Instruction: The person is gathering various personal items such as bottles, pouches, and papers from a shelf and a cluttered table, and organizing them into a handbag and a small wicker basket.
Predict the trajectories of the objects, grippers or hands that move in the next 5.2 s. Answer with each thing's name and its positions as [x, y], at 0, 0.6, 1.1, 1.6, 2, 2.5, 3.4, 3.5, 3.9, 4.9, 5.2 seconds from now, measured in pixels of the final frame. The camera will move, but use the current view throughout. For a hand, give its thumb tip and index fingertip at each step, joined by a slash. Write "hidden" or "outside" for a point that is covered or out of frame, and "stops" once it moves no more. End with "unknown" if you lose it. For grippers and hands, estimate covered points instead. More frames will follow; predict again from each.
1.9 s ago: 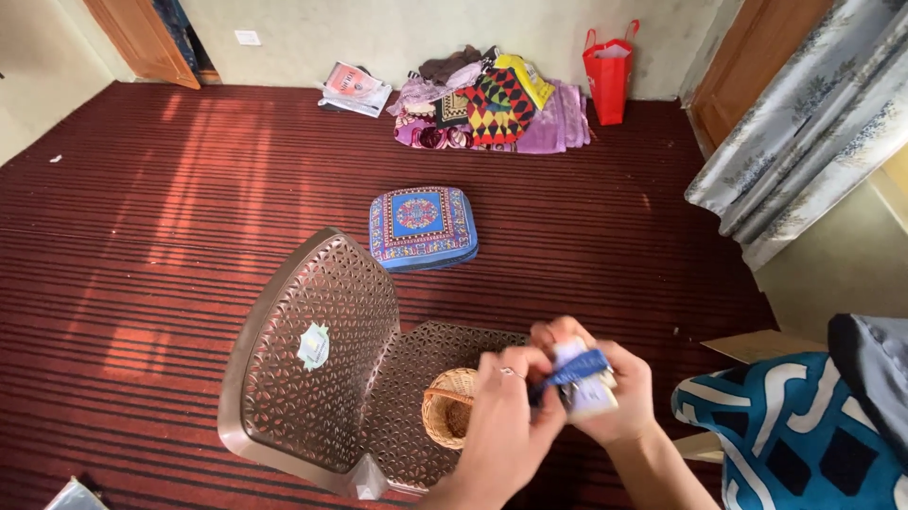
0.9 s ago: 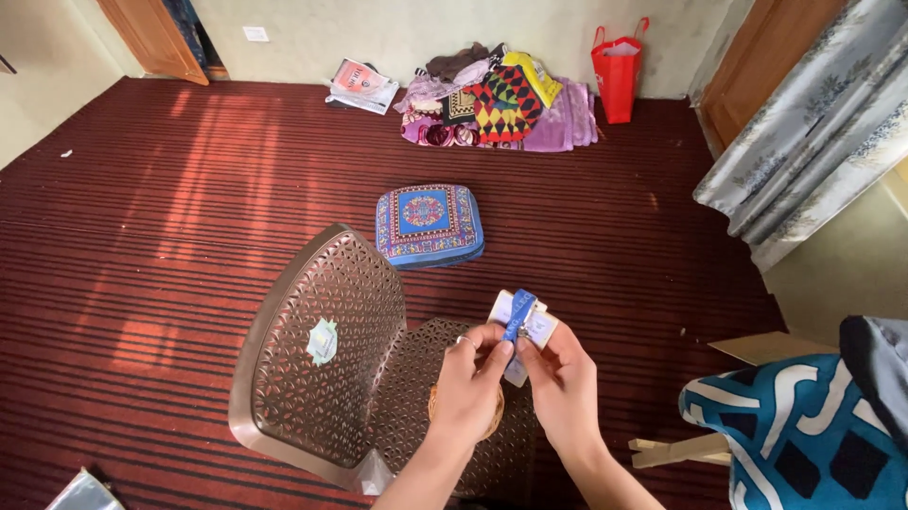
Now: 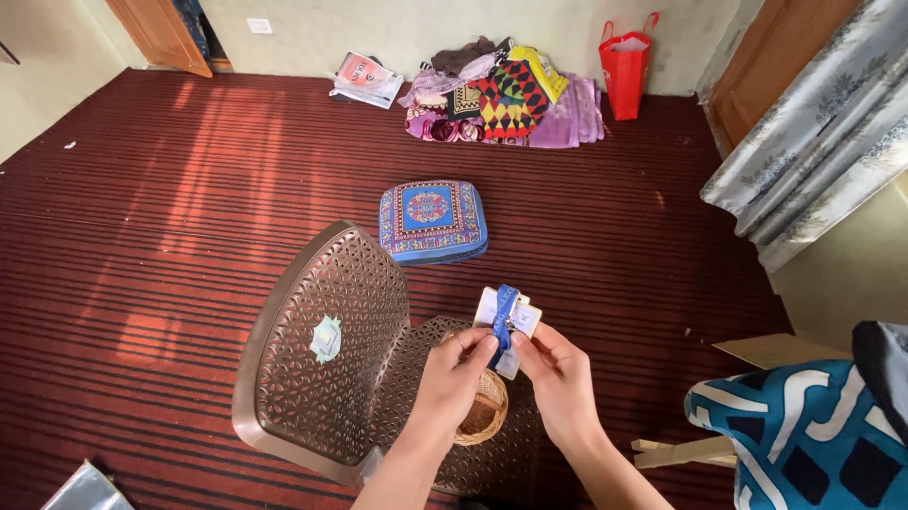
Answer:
ID card wrapped in blue lanyard: [506, 323] [494, 336] [537, 373] outside hidden hidden hidden hidden hidden hidden hidden
small round wicker basket: [475, 407] [475, 407] [473, 384] [500, 425] outside hidden outside outside hidden outside outside
left hand: [494, 339]/[503, 339] [491, 350]/[475, 356] [463, 417]/[468, 383] [506, 429]/[501, 430] outside outside outside outside outside outside outside
right hand: [513, 337]/[501, 317] [503, 349]/[499, 330] [569, 421]/[565, 415] outside outside outside outside outside outside outside outside

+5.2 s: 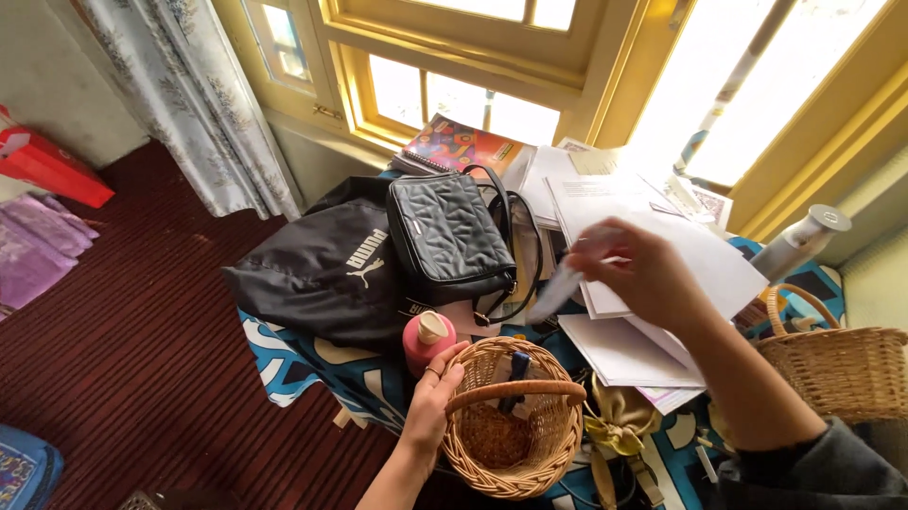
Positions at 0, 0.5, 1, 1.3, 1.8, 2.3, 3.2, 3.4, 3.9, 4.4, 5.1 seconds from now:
clear plastic packet: [560, 288] [489, 359] [500, 350] stops
black USB cable: hidden hidden hidden hidden [634, 322] [650, 289] [543, 253] [524, 235] [630, 255] [514, 485] [481, 425]
left hand: [460, 365]/[470, 345] [464, 367]/[473, 347] [464, 369]/[472, 352] [463, 364]/[472, 348] [462, 363]/[471, 348] [434, 363]/[451, 340] [588, 315]/[560, 253] [560, 282]/[513, 224] [583, 369]/[592, 261] [483, 349]/[489, 311] [482, 352]/[495, 333]
right hand: [575, 264]/[572, 254] [482, 350]/[475, 330] [561, 500]/[578, 462] [569, 454]/[567, 422] [686, 314]/[662, 335] [710, 230]/[738, 311] [565, 188]/[521, 234] [529, 230]/[544, 197] [616, 236]/[587, 243] [505, 458]/[498, 454] [495, 415]/[480, 385]

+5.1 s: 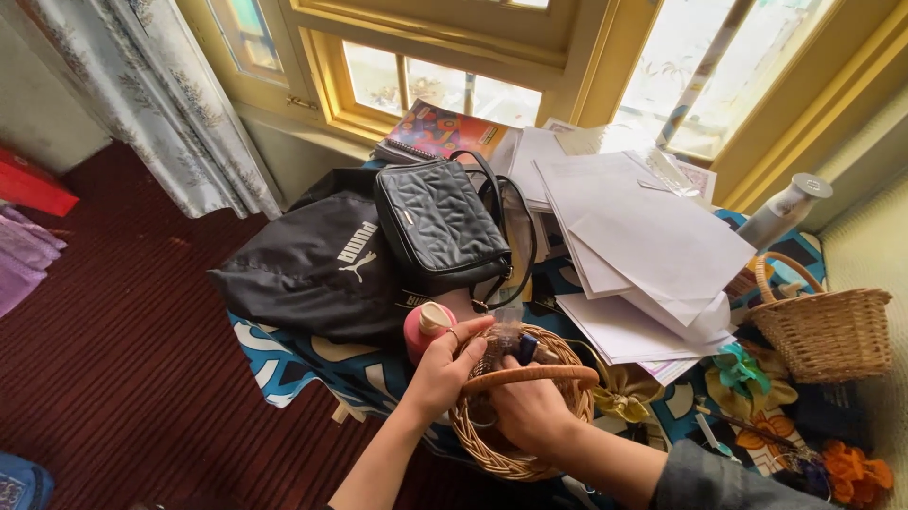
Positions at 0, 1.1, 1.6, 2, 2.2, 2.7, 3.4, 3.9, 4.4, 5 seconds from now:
black USB cable: [485, 411] [521, 405] stops
small brown stick-shaped item: [624, 472] [624, 472] [624, 472] [613, 472] [597, 441] hidden hidden hidden hidden hidden
right hand: [498, 400]/[480, 372] [601, 423]/[595, 427] [629, 448]/[662, 431] [610, 502]/[599, 475] [602, 478]/[597, 455] [600, 463]/[591, 440] [698, 423]/[699, 414] [541, 400]/[532, 384] [498, 409]/[516, 418] [542, 428]/[535, 419]

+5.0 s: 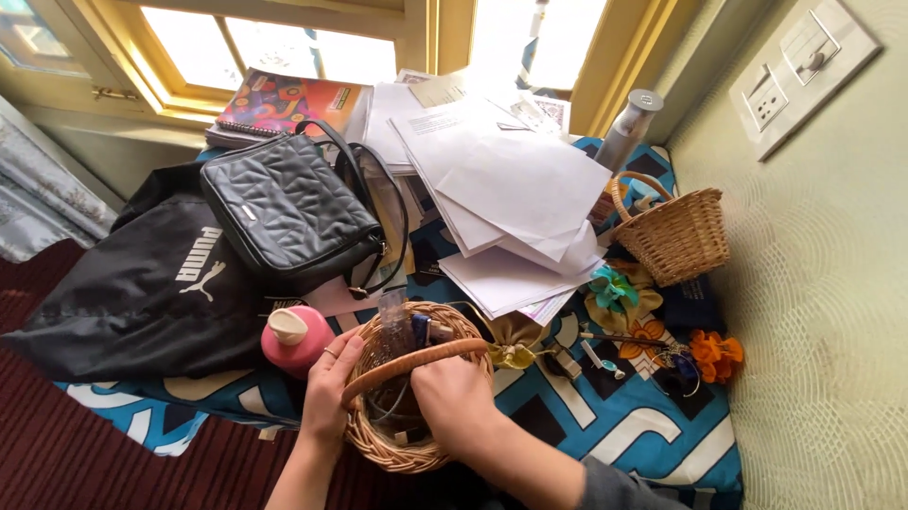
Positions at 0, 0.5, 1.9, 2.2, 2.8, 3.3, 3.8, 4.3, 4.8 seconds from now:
thin tool with red and black handle: hidden hidden [422, 264] [476, 257] hidden hidden hidden hidden hidden
gold drawstring pouch: [515, 343] [515, 343] [515, 343] [515, 343] [515, 343] [515, 343] [540, 333] [561, 324] [585, 340]
left hand: [356, 340]/[373, 327] [346, 353]/[362, 335] stops
right hand: [441, 405]/[433, 398] [549, 349]/[514, 294] [426, 276]/[418, 251] [477, 268]/[481, 249] [425, 395]/[414, 391] [411, 403]/[404, 381] [516, 372]/[501, 375] [580, 314]/[577, 304] [640, 325]/[644, 320]

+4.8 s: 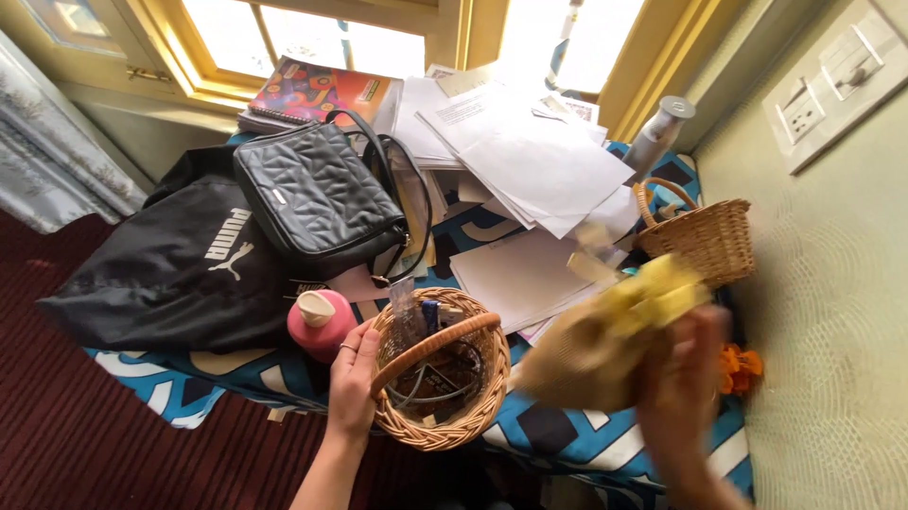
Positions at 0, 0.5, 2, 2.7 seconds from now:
small round wicker basket: [437, 368] [441, 367] [444, 366] outside
gold drawstring pouch: [607, 340] [430, 371] [442, 377] outside
dark pencil with pale tip: [651, 346] [651, 346] hidden outside
left hand: [370, 333]/[384, 320] [372, 333]/[385, 321] [437, 370]/[415, 338] outside
right hand: [664, 328]/[667, 324] [454, 409]/[444, 402] [644, 321]/[638, 313] outside

